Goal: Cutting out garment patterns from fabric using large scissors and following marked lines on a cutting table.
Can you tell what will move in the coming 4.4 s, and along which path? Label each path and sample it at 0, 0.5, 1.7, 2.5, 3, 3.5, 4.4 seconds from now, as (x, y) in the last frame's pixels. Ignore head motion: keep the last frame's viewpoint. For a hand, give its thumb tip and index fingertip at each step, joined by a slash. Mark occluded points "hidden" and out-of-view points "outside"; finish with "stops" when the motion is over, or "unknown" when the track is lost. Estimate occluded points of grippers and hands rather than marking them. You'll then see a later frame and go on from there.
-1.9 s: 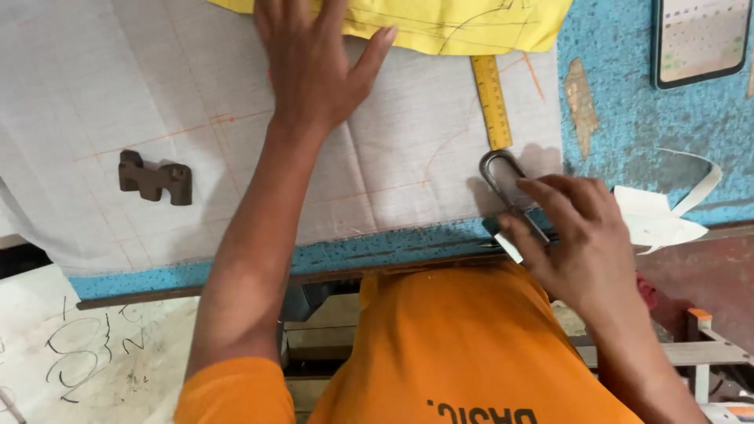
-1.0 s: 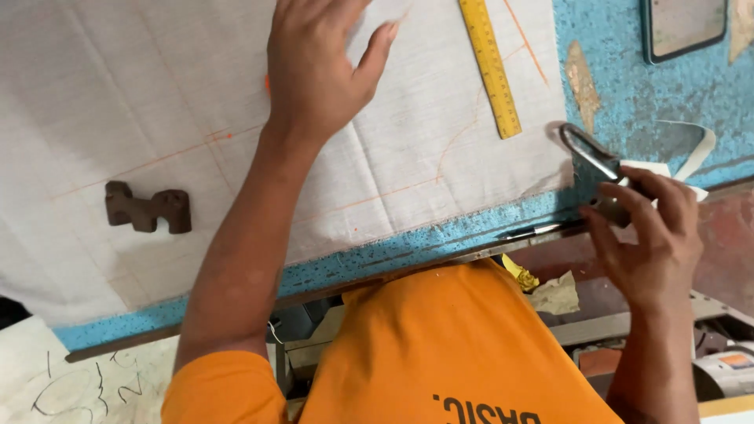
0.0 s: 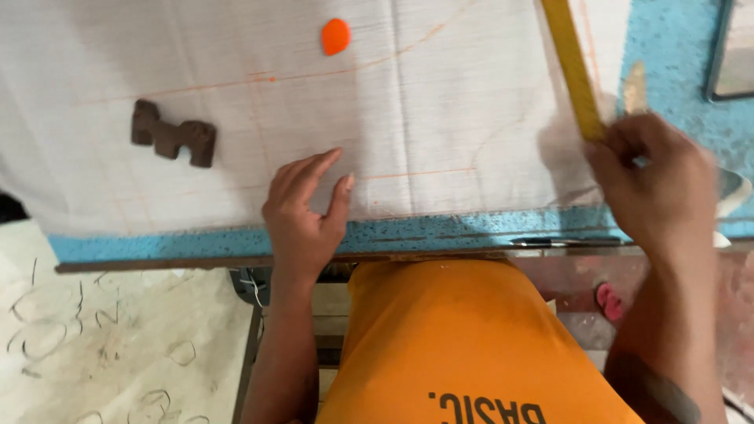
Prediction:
metal padlock: (624, 171) (635, 185) stops
yellow ruler: (573, 68) (405, 146) (343, 116) (313, 109) (306, 105) (300, 104) (271, 138)
large black scissors: hidden hidden outside outside (680, 227) (595, 251) (504, 331)
left hand: (344, 176)/(338, 154) (384, 204)/(379, 174) (410, 155)/(398, 123) (378, 141)/(369, 114) (363, 149)/(352, 119) (350, 148)/(334, 108) (366, 157)/(358, 147)
right hand: (597, 150)/(610, 148) (519, 188)/(522, 179) outside outside unknown

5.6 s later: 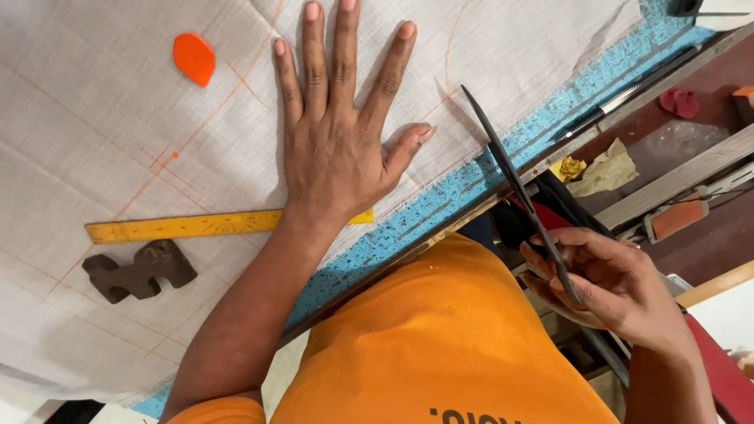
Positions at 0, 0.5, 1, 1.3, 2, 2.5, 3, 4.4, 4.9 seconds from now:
large black scissors: (527, 203) (527, 201) (532, 207) (525, 208) (524, 199) (513, 193) (514, 194) (489, 182) (474, 183)
left hand: (438, 119)/(408, 28) (439, 122)/(410, 33) (454, 135)/(440, 153) (461, 136)/(447, 95) (448, 95)/(428, 4) (450, 98)/(431, 7) (451, 99)/(434, 2) (447, 104)/outside (446, 100)/outside
right hand: (563, 274)/(535, 243) (567, 272)/(544, 240) (583, 286)/(556, 251) (573, 288)/(551, 251) (564, 277)/(546, 248) (552, 271)/(542, 243) (547, 271)/(536, 250) (508, 271)/(505, 242) (482, 277)/(482, 251)

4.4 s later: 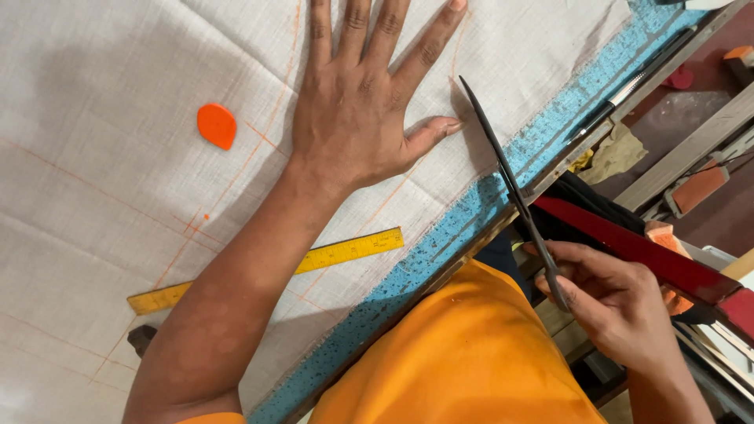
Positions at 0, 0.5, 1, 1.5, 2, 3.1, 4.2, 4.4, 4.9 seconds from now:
large black scissors: (514, 191) (499, 194) (486, 189) (475, 187) (460, 178) (441, 166) (444, 137) (446, 136) (489, 139)
left hand: (462, 125)/outside (461, 121)/outside (462, 116)/outside (457, 109)/outside (434, 97)/outside stops
right hand: (552, 278)/(541, 247) (528, 288)/(520, 261) (492, 279)/(495, 253) (469, 282)/(471, 258) (450, 271)/(447, 243) (421, 250)/(414, 235) (420, 223)/(412, 215) (421, 223)/(411, 218) (489, 238)/(476, 222)

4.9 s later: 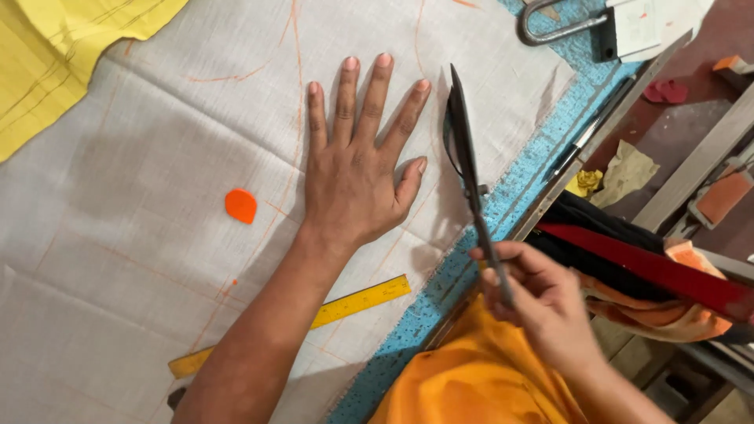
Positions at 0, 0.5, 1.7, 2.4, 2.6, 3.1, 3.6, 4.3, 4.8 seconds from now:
large black scissors: (474, 188) (519, 151) (505, 145) (470, 150) (463, 155) (432, 147) (419, 149) (407, 136) (404, 125)
left hand: (421, 159)/(427, 81) (418, 89)/(393, 6) (419, 93)/(391, 19) (419, 94)/(393, 0) (418, 92)/(393, 2) (415, 95)/(390, 3) (400, 94)/(389, 3) (394, 90)/(387, 1) (404, 92)/(389, 4)
right hand: (487, 277)/(473, 262) (570, 221)/(562, 208) (558, 219)/(546, 204) (496, 236)/(492, 215) (476, 241)/(475, 224) (429, 228)/(423, 215) (411, 225)/(407, 214) (402, 205)/(393, 206) (400, 191)/(388, 190)

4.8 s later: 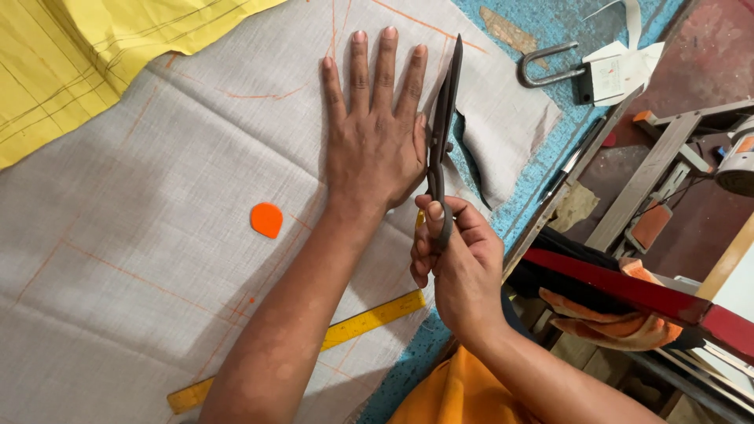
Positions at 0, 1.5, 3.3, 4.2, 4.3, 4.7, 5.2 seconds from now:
metal padlock: (577, 75) (577, 75) (621, 12) (602, 27) stops
large black scissors: (438, 146) (447, 146) (623, 22) (562, 32) (558, 30) (545, 34) (544, 34)
white paper scrap: (633, 67) (633, 67) (651, 48) (637, 64) stops
white fabric offcut: hidden hidden (519, 97) (494, 104) (492, 107) (485, 111) (484, 114)
left hand: (425, 120)/(423, 44) (422, 119)/(424, 45) (604, 41)/(617, 14) (533, 62)/(519, 65) (531, 64)/(518, 65) (525, 64)/(515, 65) (522, 67)/(513, 67)
right hand: (436, 205)/(418, 205) (447, 206)/(423, 210) (718, 7)/(683, 3) (666, 2)/(619, 17) (659, 0)/(610, 19) outside/(603, 14) outside/(610, 8)

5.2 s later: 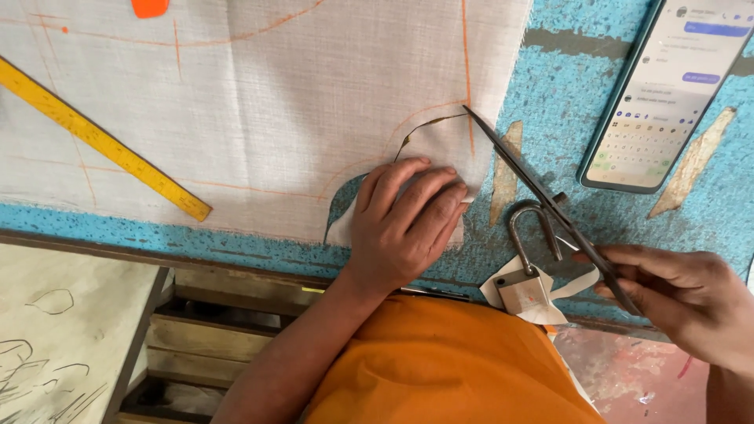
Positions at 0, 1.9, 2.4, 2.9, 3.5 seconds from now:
large black scissors: (553, 207) (513, 217) (516, 203) (515, 183) (512, 140)
white fabric offcut: (421, 183) (423, 242) stops
right hand: (619, 286)/(596, 256) (516, 310)/(508, 279) (516, 296)/(512, 264) (507, 276)/(507, 249) (504, 238)/(503, 218)

